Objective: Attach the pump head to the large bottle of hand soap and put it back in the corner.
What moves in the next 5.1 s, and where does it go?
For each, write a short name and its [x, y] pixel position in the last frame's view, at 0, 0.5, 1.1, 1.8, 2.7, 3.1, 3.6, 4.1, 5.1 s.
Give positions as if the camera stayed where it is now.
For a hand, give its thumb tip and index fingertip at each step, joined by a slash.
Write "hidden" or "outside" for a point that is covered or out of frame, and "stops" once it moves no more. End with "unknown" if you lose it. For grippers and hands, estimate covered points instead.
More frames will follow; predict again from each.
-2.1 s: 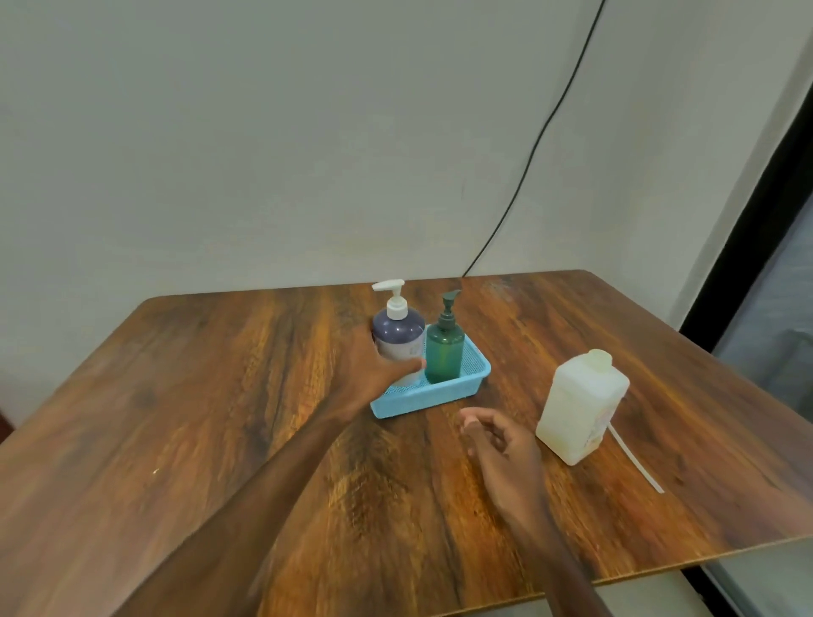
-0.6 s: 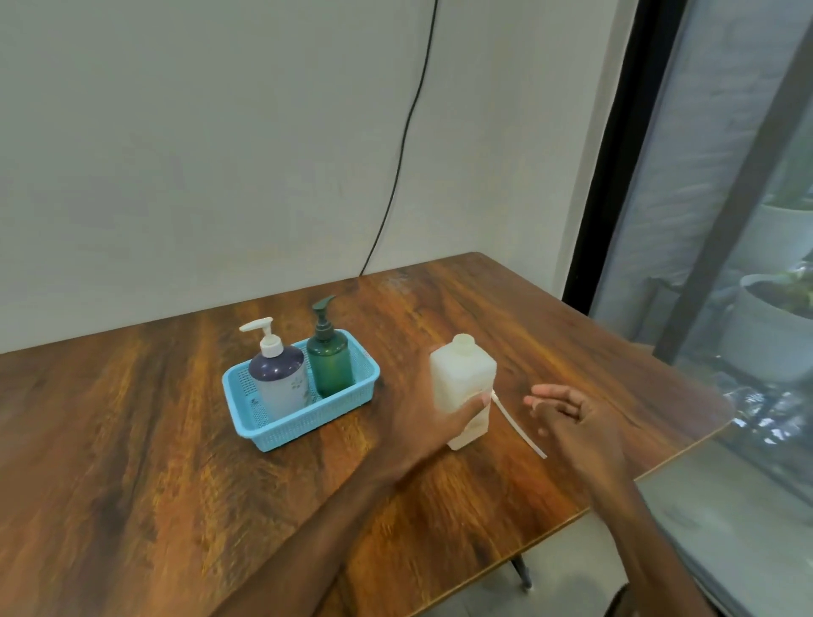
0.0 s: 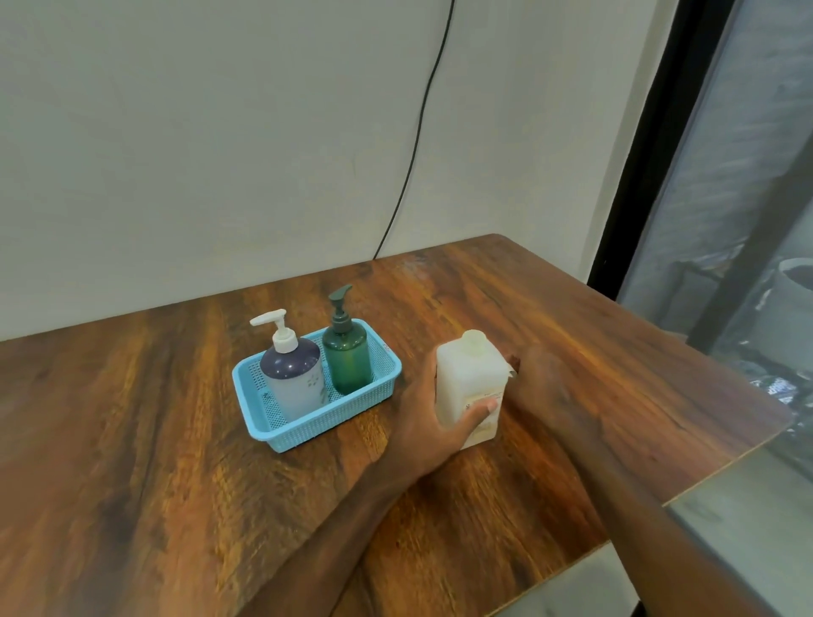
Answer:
white pump head with long tube: [511, 371] [538, 291] [522, 203] [475, 327] stops
left hand: [500, 402]/[457, 339] [494, 409]/[460, 357] [492, 410]/[456, 361] [498, 410]/[459, 349] [498, 409]/[461, 352] [496, 409]/[458, 350] stops
right hand: [494, 369]/[500, 375] [533, 277]/[533, 255] [527, 201]/[527, 171] [467, 346]/[481, 312] [462, 349]/[478, 303] [460, 351]/[486, 305] [463, 348]/[490, 297] [464, 353]/[472, 315] [468, 345]/[470, 318]

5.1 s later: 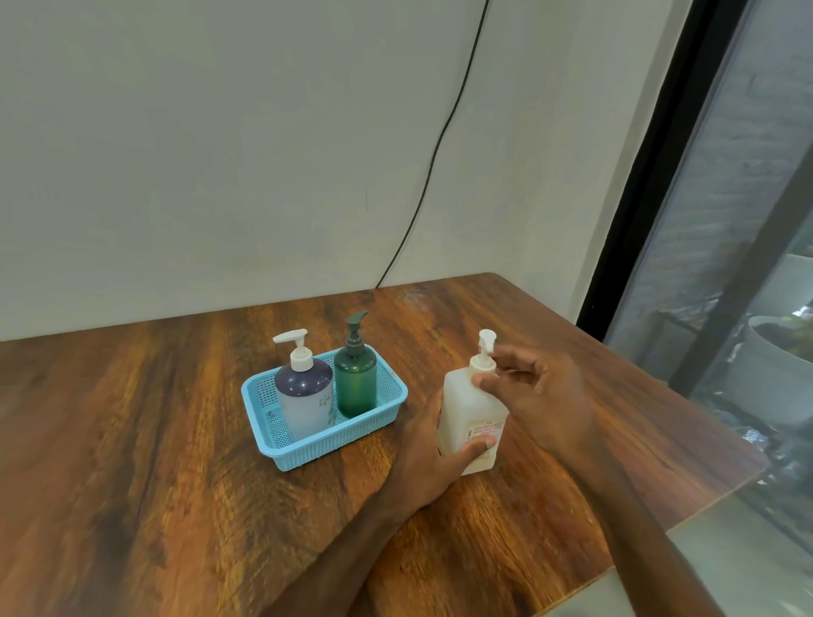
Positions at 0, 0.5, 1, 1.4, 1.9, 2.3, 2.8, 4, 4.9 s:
large translucent white soap bottle: [474, 419] [472, 418] [472, 418] [475, 420] [472, 423] [475, 424] [477, 427] [512, 307] [503, 272]
white pump head with long tube: [484, 355] [481, 354] [482, 355] [483, 357] [480, 358] [489, 359] [489, 359] [521, 259] [509, 232]
left hand: [493, 433]/[465, 379] [495, 434]/[467, 378] [493, 433]/[466, 380] [492, 436]/[469, 381] [485, 440]/[464, 389] [494, 438]/[466, 382] [498, 446]/[466, 385] [485, 365]/[471, 355] [479, 366]/[457, 330]
right hand: [480, 374]/[483, 349] [475, 370]/[473, 349] [480, 378]/[477, 344] [480, 373]/[461, 357] [471, 371]/[459, 364] [477, 370]/[468, 356] [482, 388]/[488, 355] [493, 328]/[514, 289] [488, 289]/[512, 276]

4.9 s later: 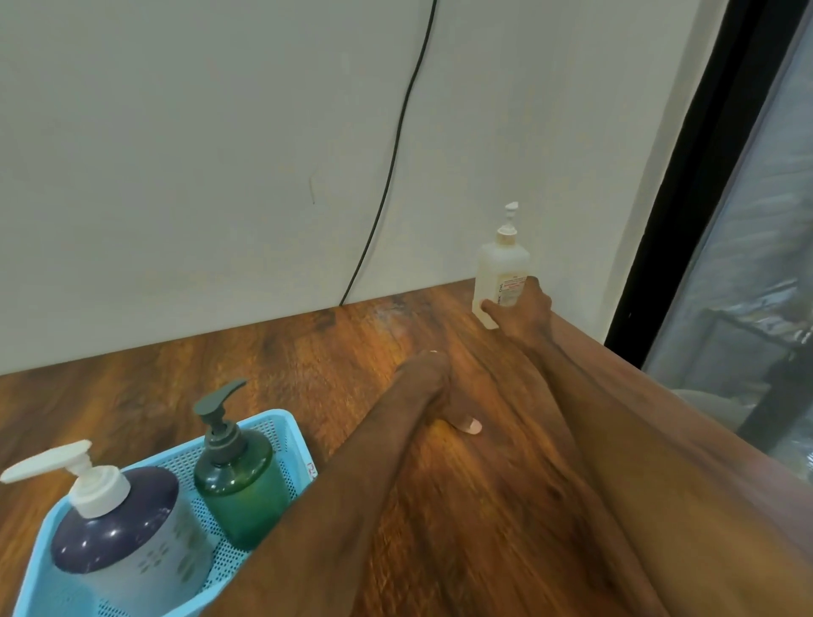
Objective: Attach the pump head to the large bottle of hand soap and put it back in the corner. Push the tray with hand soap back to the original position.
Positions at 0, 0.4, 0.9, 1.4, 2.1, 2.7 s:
light blue plastic tray: [184, 557] [184, 557] [184, 557] [184, 557] [201, 540] [252, 423]
small white and purple pump bottle: [133, 545] [133, 545] [133, 545] [133, 545] [138, 522] [210, 397]
green pump bottle: [241, 487] [241, 487] [241, 487] [241, 487] [246, 478] [285, 381]
left hand: [468, 425]/[440, 366] [446, 389]/[440, 362] [453, 444]/[441, 421] outside outside/[123, 595] [200, 472]/[190, 454]
right hand: [481, 306]/[516, 285] [479, 313]/[511, 296] [479, 398]/[491, 366] [297, 602]/[315, 531] [275, 548]/[290, 522] [306, 431]/[317, 417]

